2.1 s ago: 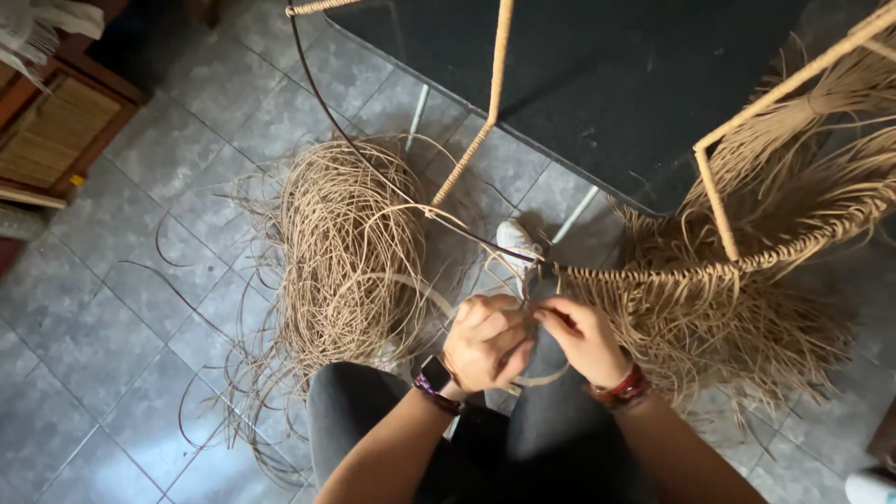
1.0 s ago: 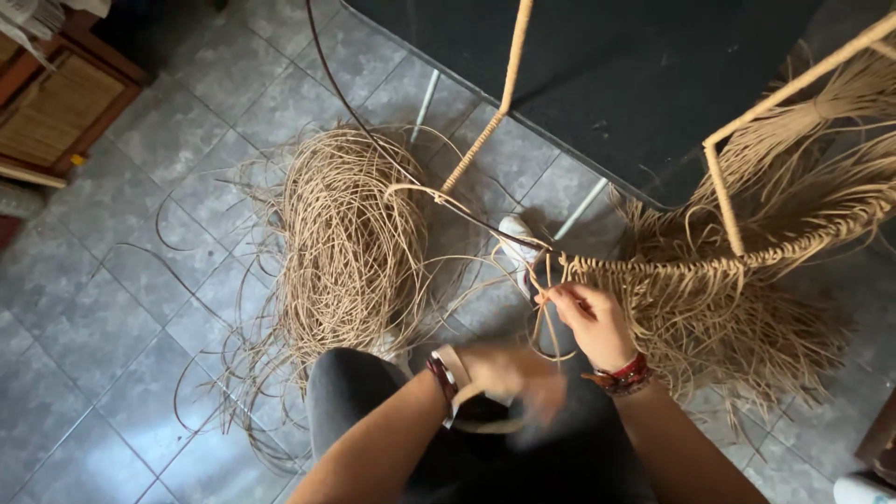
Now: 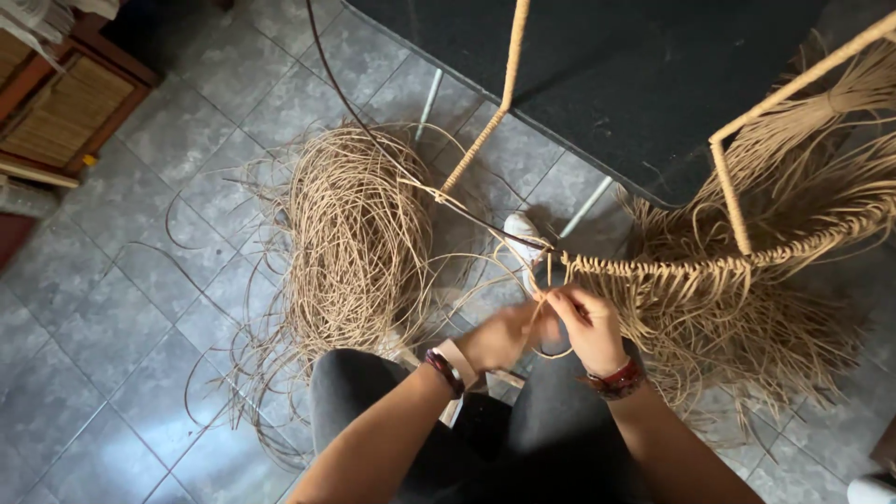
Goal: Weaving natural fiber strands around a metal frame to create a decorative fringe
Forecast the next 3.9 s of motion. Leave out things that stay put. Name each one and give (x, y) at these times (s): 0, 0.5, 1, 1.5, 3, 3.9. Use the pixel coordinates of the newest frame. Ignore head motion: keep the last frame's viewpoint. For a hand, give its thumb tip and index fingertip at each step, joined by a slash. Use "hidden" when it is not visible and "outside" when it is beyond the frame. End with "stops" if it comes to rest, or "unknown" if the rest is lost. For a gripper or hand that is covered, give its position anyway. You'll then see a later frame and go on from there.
tan fiber strand: (543, 300) (547, 298) (556, 294) (563, 276) (546, 280) hidden
left hand: (551, 359)/(534, 381) (509, 376)/(492, 367) (558, 316)/(549, 298) (561, 230)/(555, 229) (534, 312)/(550, 293) (333, 276)/(342, 266)
right hand: (546, 289)/(539, 300) (554, 288)/(545, 294) (567, 298)/(558, 301) (569, 300)/(558, 304) (549, 262)/(558, 252) (398, 278)/(387, 270)

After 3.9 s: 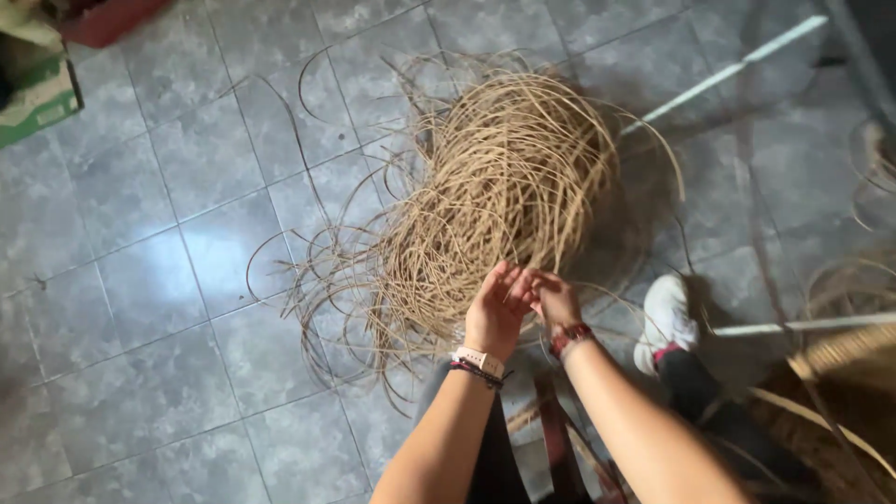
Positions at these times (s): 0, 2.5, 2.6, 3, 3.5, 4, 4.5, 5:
tan fiber strand: (539, 280) (637, 487) (645, 496) outside outside outside outside outside
left hand: (497, 272)/(508, 262) (508, 394)/(541, 398) (500, 411)/(542, 442) outside outside outside outside outside
right hand: (536, 288)/(528, 271) outside/(665, 500) outside/(686, 473) (702, 467)/(653, 445) outside/(710, 501) outside outside outside

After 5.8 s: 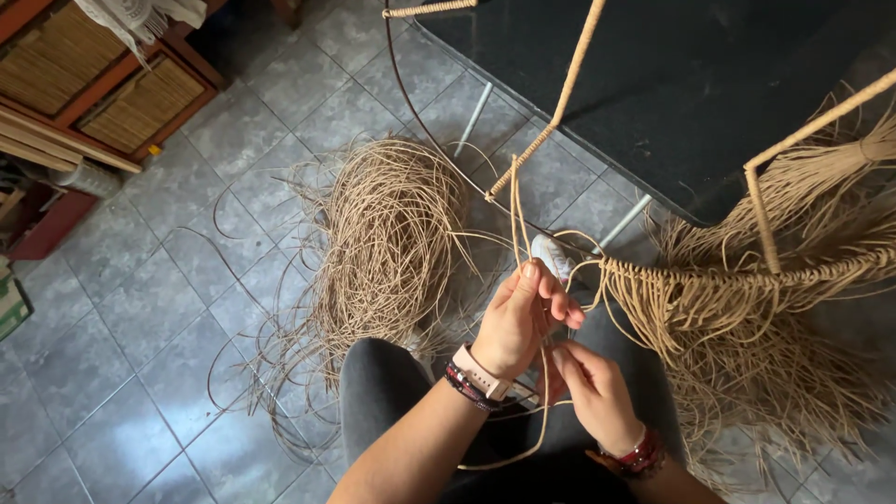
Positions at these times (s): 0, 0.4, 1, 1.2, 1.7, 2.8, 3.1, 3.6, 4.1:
tan fiber strand: (543, 406) (565, 342) (601, 372) (588, 340) (559, 319) (548, 329) (550, 318) (562, 237) (553, 245)
left hand: (532, 264)/(544, 295) (455, 224)/(481, 257) (528, 369)/(546, 356) (466, 336)/(450, 336) (485, 341)/(463, 332) (488, 328)/(491, 325) (489, 328)/(490, 324) (535, 298)/(549, 288) (552, 269)/(554, 243)
right hand: (558, 353)/(557, 374) (583, 355)/(565, 378) (644, 392)/(637, 399) (710, 389)/(709, 394) (655, 363)/(654, 370) (628, 346)/(602, 324) (619, 326)/(606, 323) (600, 250)/(598, 246) (572, 244)/(573, 241)

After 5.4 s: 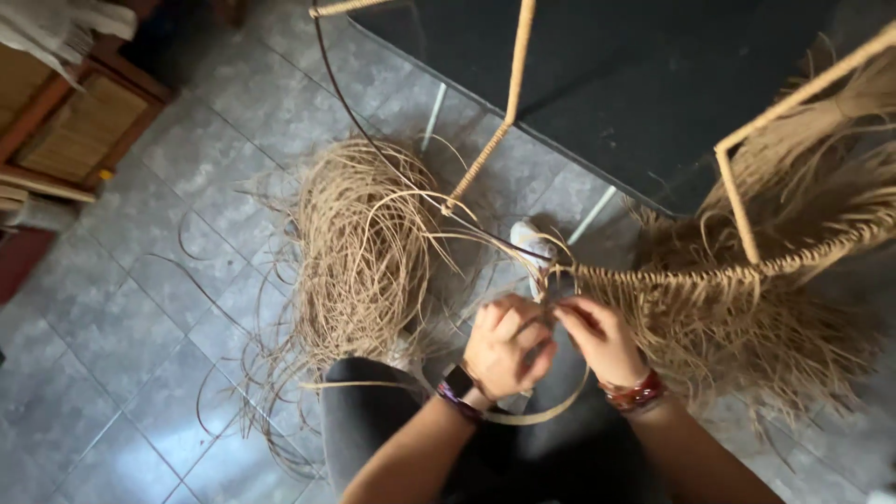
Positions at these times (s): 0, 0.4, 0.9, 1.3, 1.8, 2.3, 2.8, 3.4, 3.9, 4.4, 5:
tan fiber strand: (543, 297) (544, 310) (550, 310) (552, 309) (554, 304) (555, 308) (554, 313) (551, 309) (544, 315) (544, 313) (536, 314)
left hand: (551, 345)/(543, 335) (543, 331)/(540, 313) (547, 389)/(541, 408) (554, 390)/(534, 405) (542, 390)/(528, 391) (554, 334)/(554, 337) (548, 349)/(554, 326) (557, 304)/(551, 291) (544, 213)/(543, 215) (546, 202)/(541, 208) (527, 336)/(536, 348)
right hand: (561, 310)/(555, 313) (556, 306)/(555, 307) (562, 311)/(553, 298) (560, 308)/(554, 300) (559, 303)/(554, 298) (561, 311)/(554, 304) (570, 309)/(561, 302) (565, 314)/(561, 313) (565, 317)/(549, 321) (558, 335)/(545, 343) (526, 374)/(527, 383)

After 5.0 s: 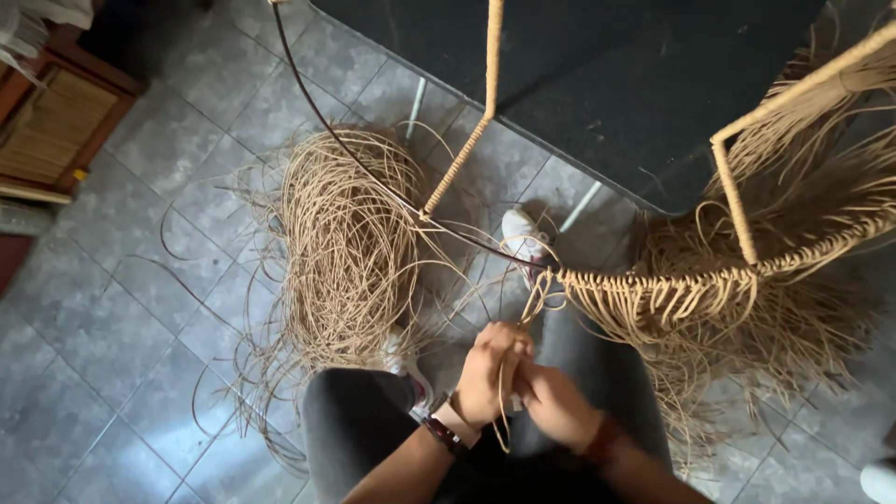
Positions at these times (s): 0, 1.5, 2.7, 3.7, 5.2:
tan fiber strand: (529, 311) (557, 319) (543, 300) hidden hidden
tan fiber strand: hidden hidden hidden (442, 255) (430, 400)
left hand: (518, 343)/(529, 353) (596, 344)/(615, 368) (584, 363)/(588, 347) (368, 285)/(383, 274) (469, 391)/(463, 386)
right hand: (520, 375)/(521, 384) (662, 391)/(578, 370) (723, 443)/(704, 421) (448, 258)/(463, 246) (417, 304)/(399, 308)

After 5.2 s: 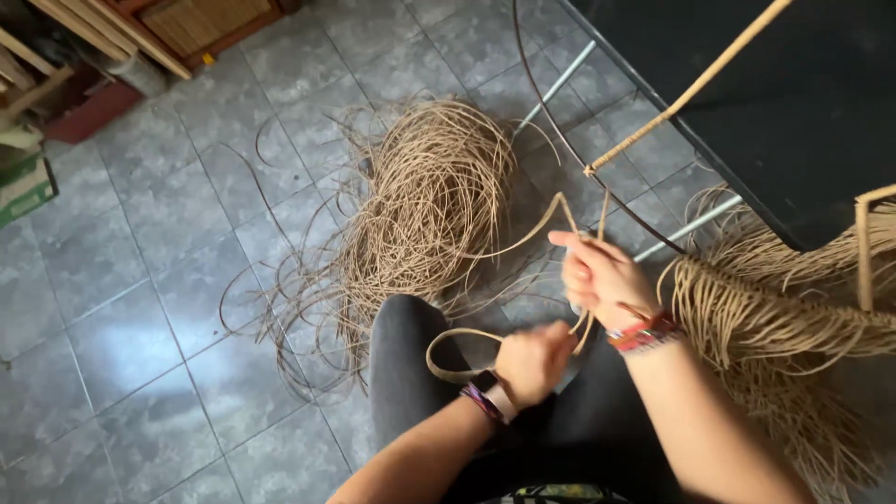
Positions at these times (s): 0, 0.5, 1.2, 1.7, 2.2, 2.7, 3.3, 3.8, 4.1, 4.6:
tan fiber strand: (539, 333) (576, 396) (600, 375) (592, 402) (588, 401) (590, 411) (601, 398) (623, 346) (653, 331) (651, 339)
left hand: (575, 339)/(567, 334) (557, 261)/(571, 272) (584, 269)/(587, 292) (567, 274)/(588, 272) (571, 274)/(590, 267) (598, 300)/(617, 283) (596, 267)/(630, 266) (591, 269)/(612, 292) (675, 378)/(656, 349) (606, 304)/(598, 303)
right hand: (568, 244)/(545, 244) (595, 320)/(574, 345) (622, 332)/(598, 347) (614, 327)/(594, 354) (605, 324)/(589, 350) (597, 316)/(589, 331) (584, 366)/(572, 391) (617, 360)/(599, 372) (648, 347)/(635, 352) (730, 376)/(723, 387)

